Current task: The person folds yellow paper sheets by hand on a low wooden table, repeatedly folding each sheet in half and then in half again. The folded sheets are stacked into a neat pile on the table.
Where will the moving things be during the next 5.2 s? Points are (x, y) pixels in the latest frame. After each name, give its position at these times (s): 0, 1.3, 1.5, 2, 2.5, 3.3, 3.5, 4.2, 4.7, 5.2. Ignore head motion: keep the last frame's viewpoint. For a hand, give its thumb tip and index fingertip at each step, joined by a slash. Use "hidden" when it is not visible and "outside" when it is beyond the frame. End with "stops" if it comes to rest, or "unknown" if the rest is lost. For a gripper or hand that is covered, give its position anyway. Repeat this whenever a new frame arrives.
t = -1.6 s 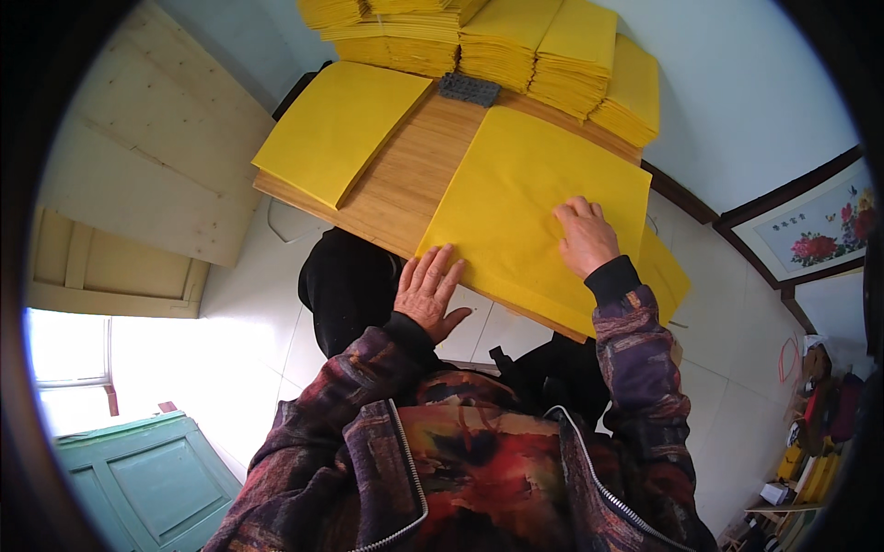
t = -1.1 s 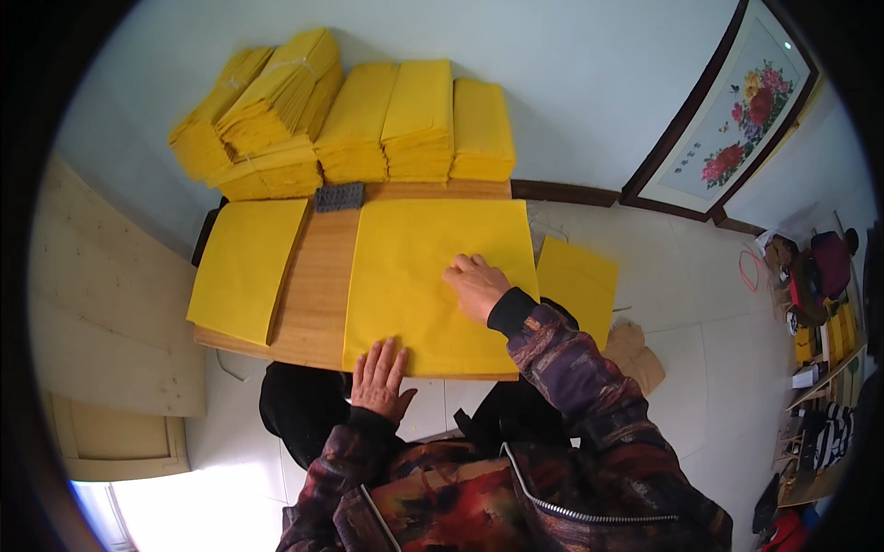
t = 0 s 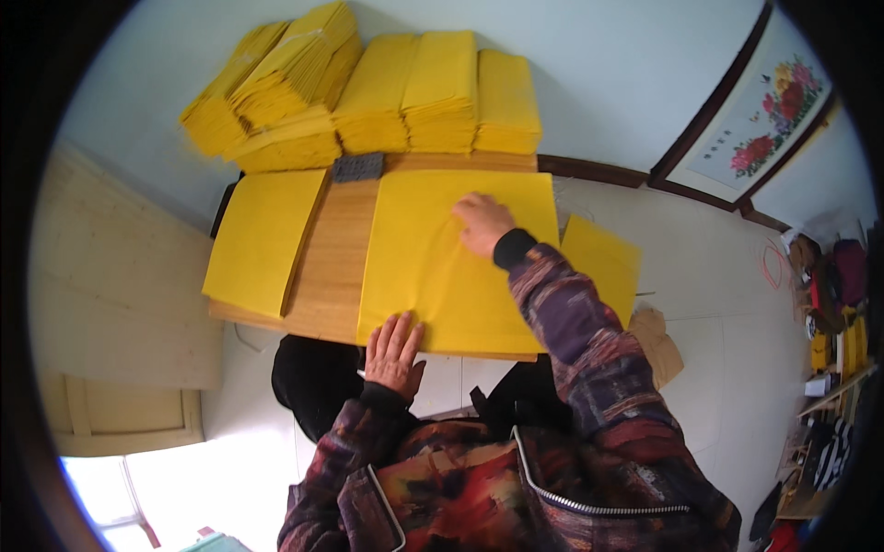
yellow paper sheet: (460, 255) (453, 260) (452, 261) (454, 263) (453, 264) (456, 261) (452, 272) (449, 277) (447, 287) (447, 286)
left hand: (420, 364)/(420, 325) (408, 365)/(411, 332) (410, 368)/(412, 335) (408, 367)/(407, 334) (402, 361)/(406, 333) (379, 363)/(383, 314) (371, 366)/(376, 323) (340, 319)/(359, 296) (337, 338)/(356, 309) (345, 336)/(358, 313)
right hand: (466, 232)/(460, 215) (485, 267)/(481, 240) (482, 268)/(479, 242) (489, 255)/(486, 230) (514, 264)/(512, 239) (502, 349)/(508, 310) (507, 351)/(510, 318) (562, 325)/(539, 303) (551, 329)/(531, 312) (551, 342)/(531, 320)

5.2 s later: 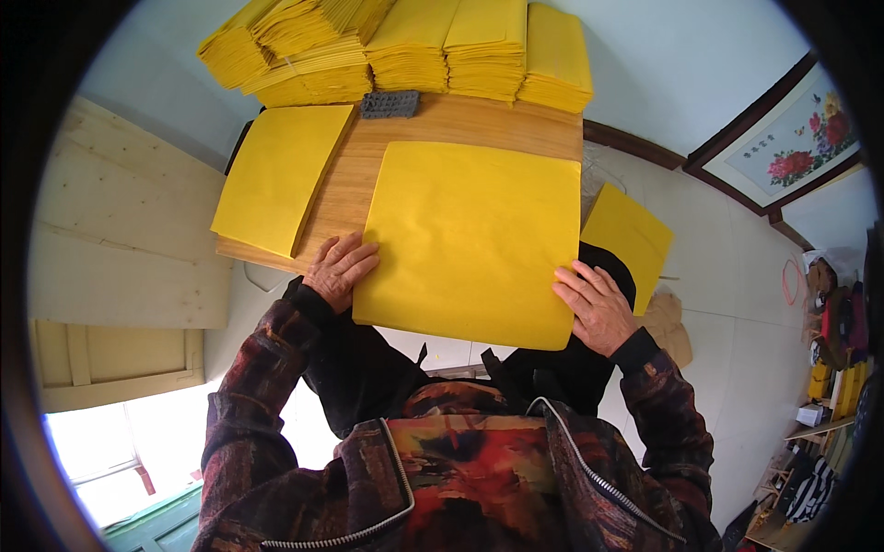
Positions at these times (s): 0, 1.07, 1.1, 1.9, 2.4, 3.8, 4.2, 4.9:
yellow paper sheet: (472, 239) (477, 217) (477, 217) (476, 211) stops
left hand: (358, 281)/(375, 258) (378, 240)/(372, 239) (379, 239)/(372, 239) (375, 232)/(361, 237) (378, 231)/(365, 233) (374, 233)/(363, 233) (374, 233)/(361, 223) (366, 232)/(357, 226)
right hand: (575, 313)/(559, 286) (576, 268)/(577, 272) (576, 267)/(577, 271) (574, 257)/(587, 236) (576, 259)/(586, 235) (576, 254)/(575, 240) (578, 255)/(577, 240) (570, 256)/(573, 244)

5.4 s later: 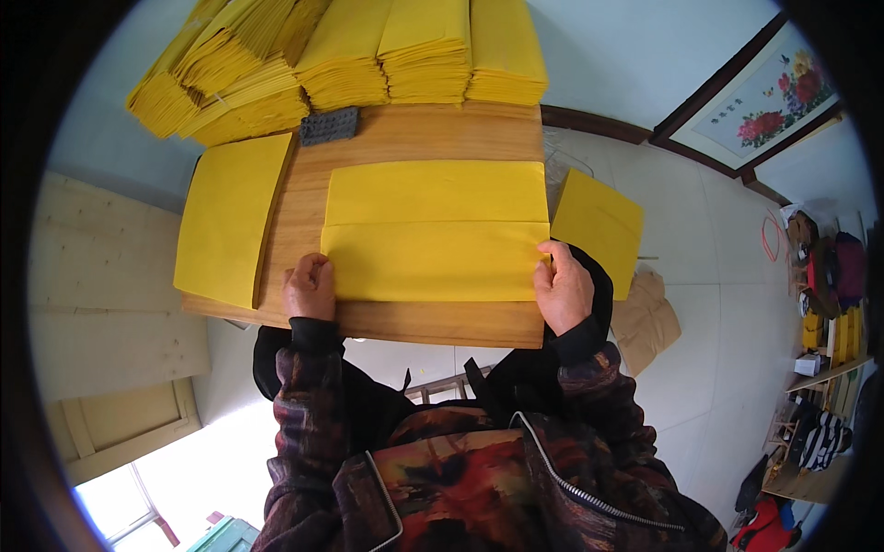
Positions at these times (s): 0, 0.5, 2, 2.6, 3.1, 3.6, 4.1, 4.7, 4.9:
yellow paper sheet: (435, 229) (437, 228) (437, 222) (435, 226) (435, 220) (422, 236) (426, 252) (406, 263) (415, 250)
left hand: (327, 265)/(325, 261) (330, 261)/(327, 257) (386, 279)/(361, 239) (383, 281)/(356, 241) (385, 276)/(357, 237) (386, 323)/(351, 275) (339, 337)/(352, 308) (444, 373)/(451, 351) (487, 348)/(483, 312)
right hand: (542, 266)/(545, 250) (536, 270)/(545, 248) (407, 292)/(413, 248) (452, 283)/(492, 231) (526, 269)/(561, 233) (530, 265)/(550, 243) (531, 273)/(547, 250) (455, 165)/(450, 146) (442, 172)/(443, 144)

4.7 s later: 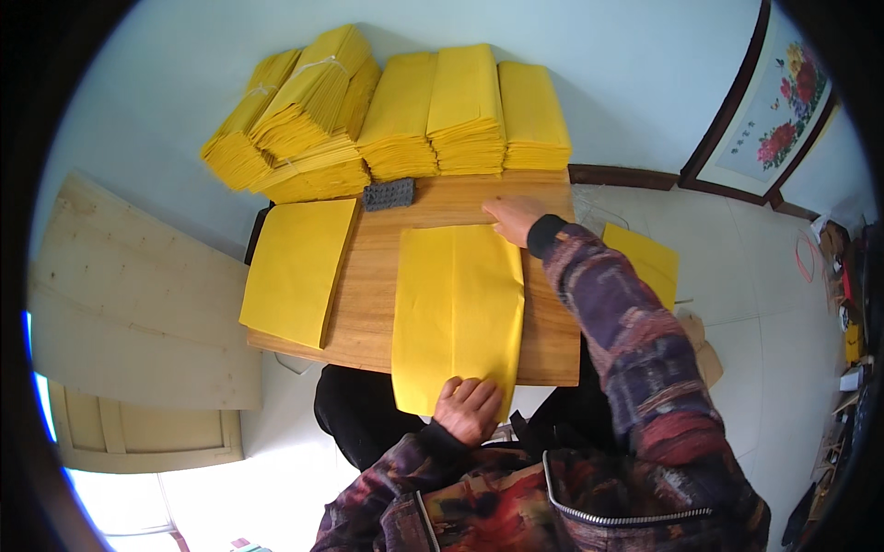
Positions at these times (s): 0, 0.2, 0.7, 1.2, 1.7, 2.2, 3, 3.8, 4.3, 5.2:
yellow paper sheet: (459, 315) (466, 303) (470, 297) (470, 299) (484, 316) (477, 315) (484, 313) (469, 318) (471, 331) (471, 304)
left hand: (490, 412)/(497, 391) (529, 388)/(525, 356) (479, 321)/(476, 282) (489, 319)/(477, 282) (478, 320)/(457, 288) (463, 291)/(449, 256) (419, 288)/(404, 257) (402, 375)/(410, 340) (390, 374)/(396, 360) (383, 321)/(379, 315)
right hand: (499, 229)/(493, 212) (488, 236)/(487, 210) (494, 296)/(498, 263) (499, 290)/(502, 256) (519, 324)/(513, 299) (526, 306)/(527, 273) (515, 290)/(544, 249) (556, 379)/(549, 322) (564, 378)/(559, 336) (564, 307)/(570, 302)

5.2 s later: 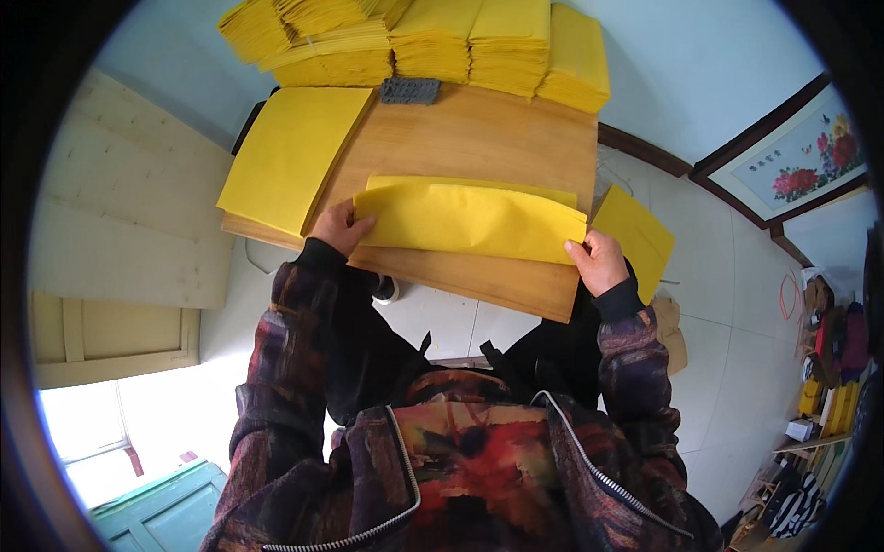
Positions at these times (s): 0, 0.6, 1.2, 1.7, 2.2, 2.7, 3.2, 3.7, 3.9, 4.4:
left hand: (373, 219)/(368, 213) (370, 220)/(359, 214) (369, 223)/(357, 199) (380, 225)/(362, 207) (377, 222)/(361, 207) (370, 219)/(365, 207) (372, 218)/(368, 205) (367, 222)/(364, 207) (441, 223)/(440, 194) (426, 217)/(406, 184)
right hand: (567, 244)/(572, 241) (568, 239)/(576, 252) (566, 239)/(575, 252) (570, 238)/(583, 251) (570, 237)/(582, 250) (567, 238)/(577, 247) (466, 218)/(480, 185) (454, 222)/(475, 182) (459, 219)/(474, 181) (487, 222)/(512, 182)

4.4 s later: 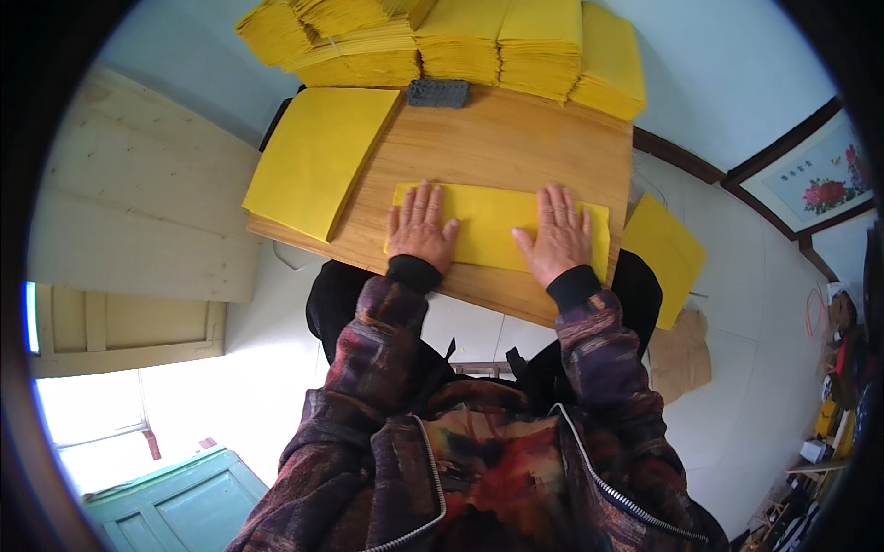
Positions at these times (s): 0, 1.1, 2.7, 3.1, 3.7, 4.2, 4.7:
right hand: (517, 231)/(544, 189) (572, 235)/(600, 201) (510, 229)/(531, 189) (542, 219)/(565, 184) (540, 234)/(557, 194) (551, 232)/(563, 191) (439, 243)/(446, 202)

